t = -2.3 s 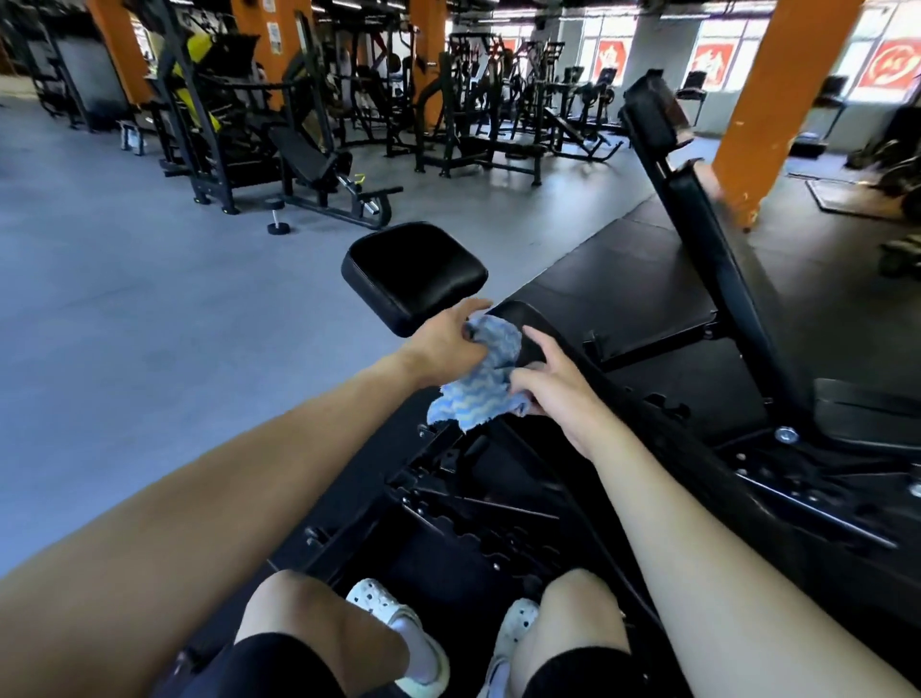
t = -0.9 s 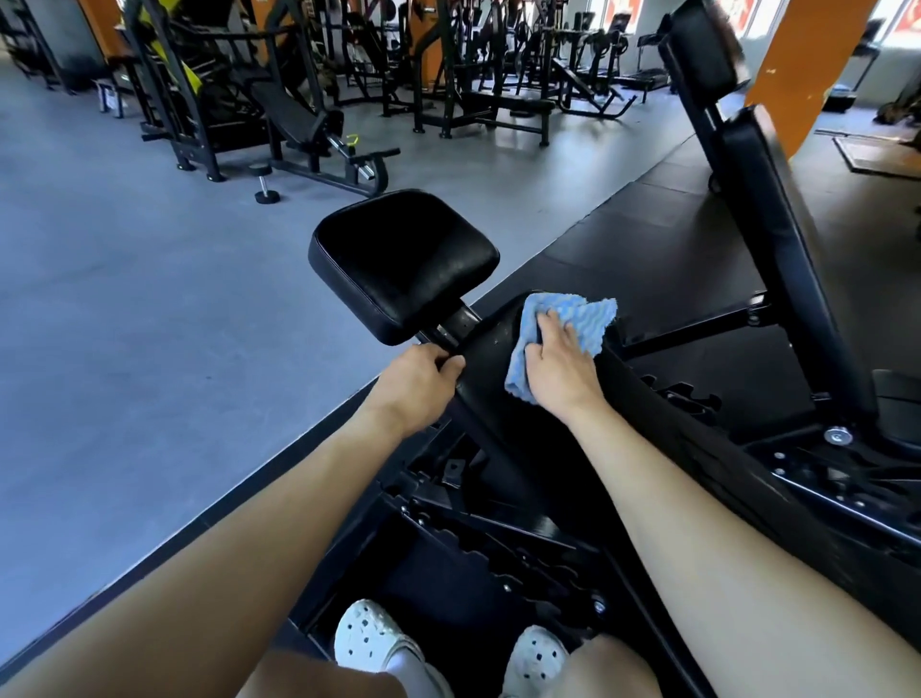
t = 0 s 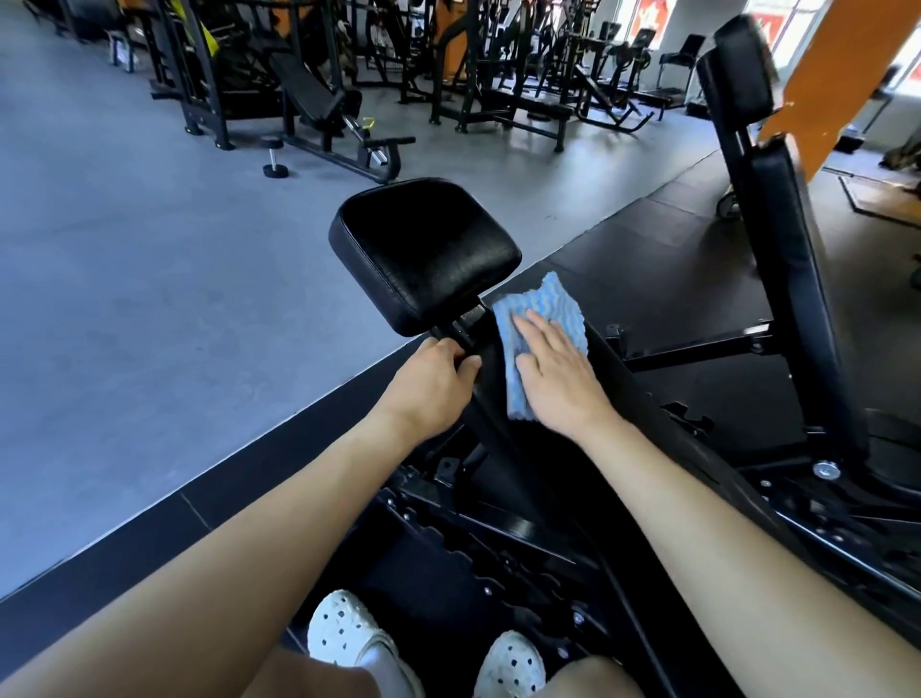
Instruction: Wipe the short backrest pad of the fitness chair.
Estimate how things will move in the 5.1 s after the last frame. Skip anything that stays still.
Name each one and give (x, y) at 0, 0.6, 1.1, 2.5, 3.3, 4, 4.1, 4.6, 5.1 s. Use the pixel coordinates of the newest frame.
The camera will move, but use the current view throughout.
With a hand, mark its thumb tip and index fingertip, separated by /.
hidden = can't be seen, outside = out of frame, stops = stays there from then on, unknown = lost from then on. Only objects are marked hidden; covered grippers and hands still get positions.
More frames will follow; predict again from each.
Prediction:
blue cleaning cloth: (538, 338) (496, 335) (491, 333) (493, 377) (534, 347) (538, 333) (526, 329) (518, 323) (539, 323)
left hand: (474, 354)/(464, 368) (472, 360)/(448, 386) (469, 359)/(456, 360) (432, 391)/(443, 387) (490, 325)/(489, 321) stops
right hand: (525, 348)/(514, 315) (476, 327)/(474, 355) (478, 337)/(469, 357) (495, 425)/(496, 364) (520, 375)/(523, 366) (532, 302)/(522, 312) (520, 299)/(516, 317) (512, 296)/(513, 319) (543, 302)/(543, 292)

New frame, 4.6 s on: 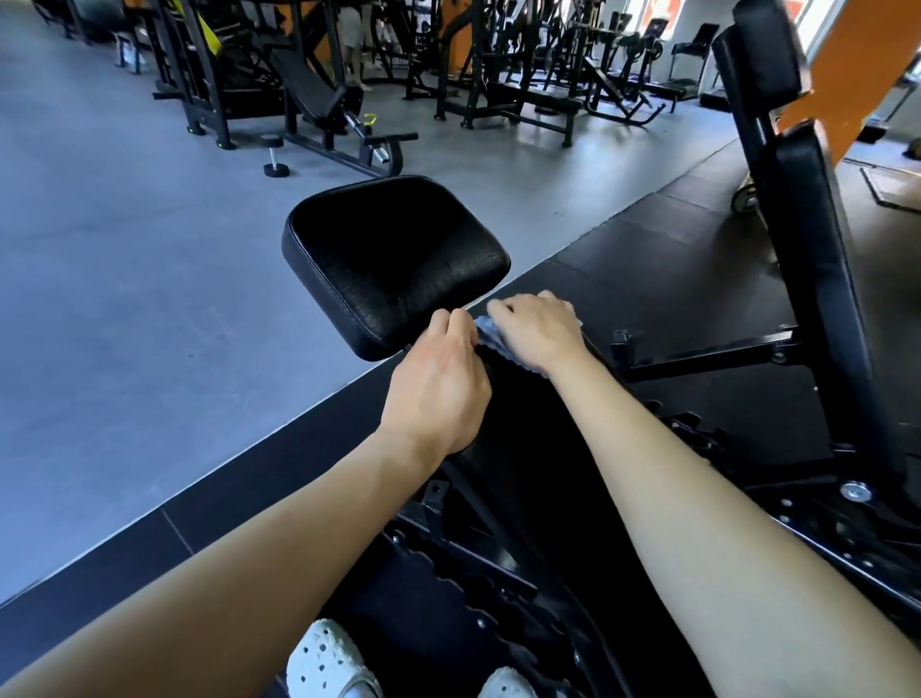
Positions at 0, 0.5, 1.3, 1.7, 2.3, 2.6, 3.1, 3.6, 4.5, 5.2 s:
blue cleaning cloth: (507, 340) (530, 339) (587, 358) (586, 372) (540, 331) (580, 372) (578, 384) (554, 420) (483, 409) (505, 433)
left hand: (462, 346)/(470, 350) (463, 342)/(472, 346) (460, 346)/(471, 351) (462, 345)/(471, 349) (465, 342)/(473, 351) (462, 346)/(470, 352) (458, 354)/(467, 358) (459, 378)/(465, 355) (397, 372)/(444, 383) (419, 413)/(431, 382)
right hand: (499, 310)/(502, 335) (533, 316)/(536, 303) (568, 353)/(584, 336) (552, 371)/(565, 344) (523, 295)/(537, 333) (587, 329)/(580, 361) (534, 408)/(560, 363) (516, 445)/(541, 391) (441, 476)/(470, 399) (471, 523)/(489, 434)

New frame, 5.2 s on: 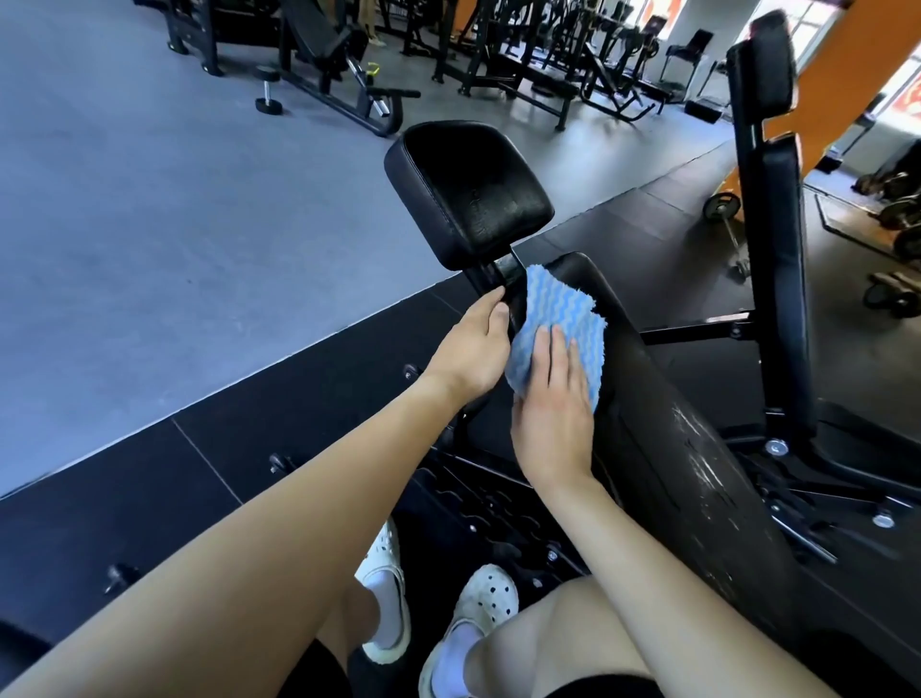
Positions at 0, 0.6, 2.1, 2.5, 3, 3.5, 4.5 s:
blue cleaning cloth: (557, 334) (619, 416) (649, 385) (646, 362) (637, 357) (647, 374) (668, 404)
left hand: (501, 306)/(501, 291) (533, 361)/(503, 306) (594, 338)/(587, 334) (600, 342)/(588, 339) (606, 340)/(590, 339) (603, 337)/(587, 339) (596, 340)/(582, 344)
right hand: (521, 402)/(545, 333) (584, 403)/(604, 379) (634, 365)/(644, 346) (627, 358)/(637, 333) (647, 325)/(637, 355) (654, 351)/(642, 353) (640, 402)/(653, 379)

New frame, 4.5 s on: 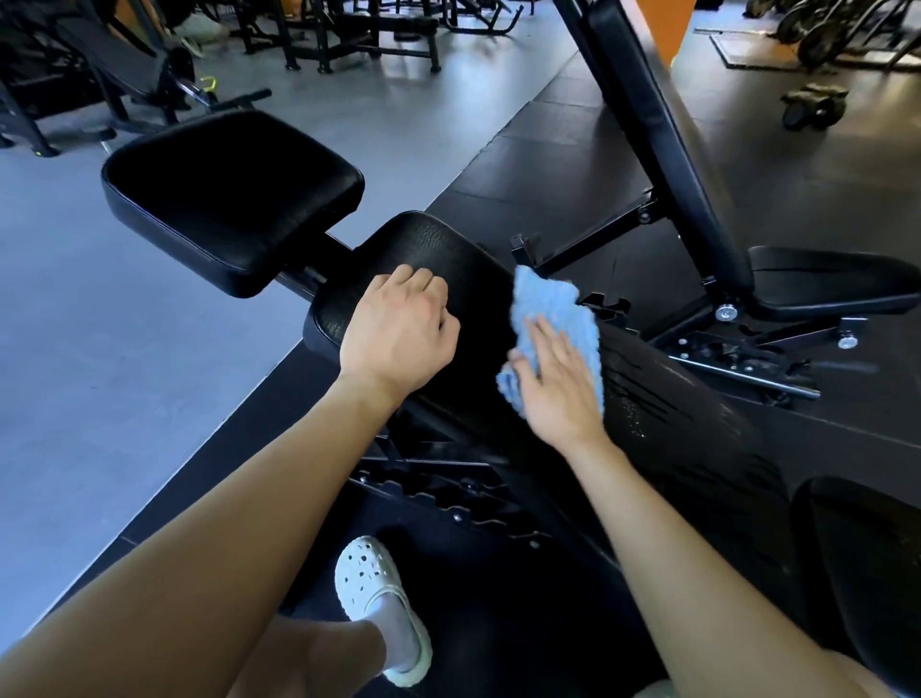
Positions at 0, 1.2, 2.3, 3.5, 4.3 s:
blue cleaning cloth: (551, 340) (520, 419) (554, 471) (589, 443) (633, 410)
left hand: (436, 308)/(426, 317) (416, 379)/(428, 338) (433, 409)/(429, 355) (515, 432)/(500, 398) (528, 402)/(518, 379)
right hand: (519, 350)/(532, 318) (462, 436)/(506, 381) (497, 458)/(546, 445) (552, 455)/(556, 410) (591, 397)/(606, 373)

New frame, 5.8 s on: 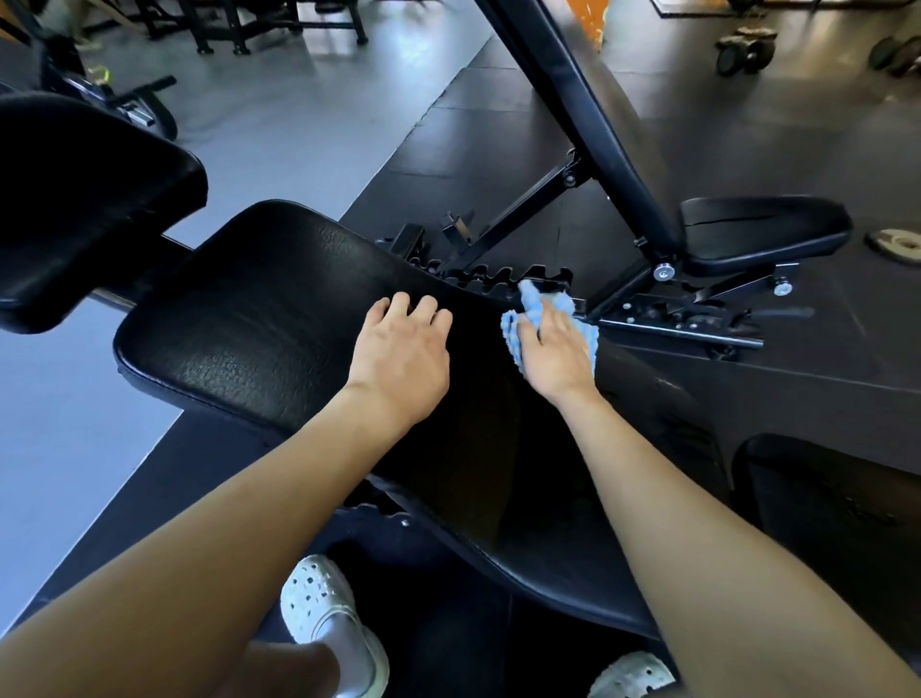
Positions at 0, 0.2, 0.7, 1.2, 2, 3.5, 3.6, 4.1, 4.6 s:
blue cleaning cloth: (547, 330) (515, 330) (555, 374) (540, 386) (560, 478) (485, 480) (471, 469) (521, 515) (660, 545)
left hand: (440, 338)/(432, 325) (439, 348)/(436, 319) (449, 399)/(446, 362) (449, 392)/(448, 359) (363, 480)/(370, 426) (341, 498)/(364, 425) (343, 498)/(363, 424) (415, 512)/(400, 453) (524, 527)/(518, 480)
right hand: (526, 315)/(537, 306) (471, 340)/(490, 311) (515, 394)/(530, 357) (493, 411)/(512, 369) (516, 501)/(550, 455) (451, 552)/(467, 480) (425, 536)/(448, 466) (462, 550)/(516, 480) (603, 579)/(605, 535)

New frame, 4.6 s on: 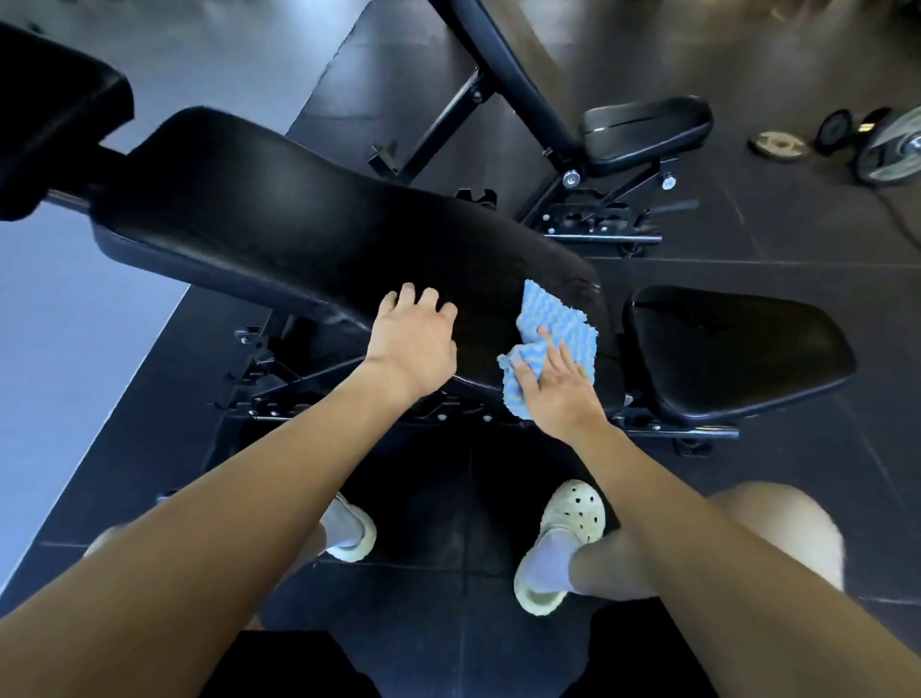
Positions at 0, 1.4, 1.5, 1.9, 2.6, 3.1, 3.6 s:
blue cleaning cloth: (551, 345) (431, 290) (442, 311) (474, 317) (585, 371) (574, 379) (589, 377)
left hand: (448, 335)/(442, 311) (403, 303)/(396, 302) (394, 310)/(393, 307) (418, 334)/(418, 327) (488, 362)/(482, 348) stops
right hand: (510, 367)/(518, 356) (398, 353)/(398, 302) (435, 344)/(447, 302) (437, 343)/(454, 309) (557, 377)/(582, 362) (550, 374)/(565, 367) (557, 367)/(576, 352)

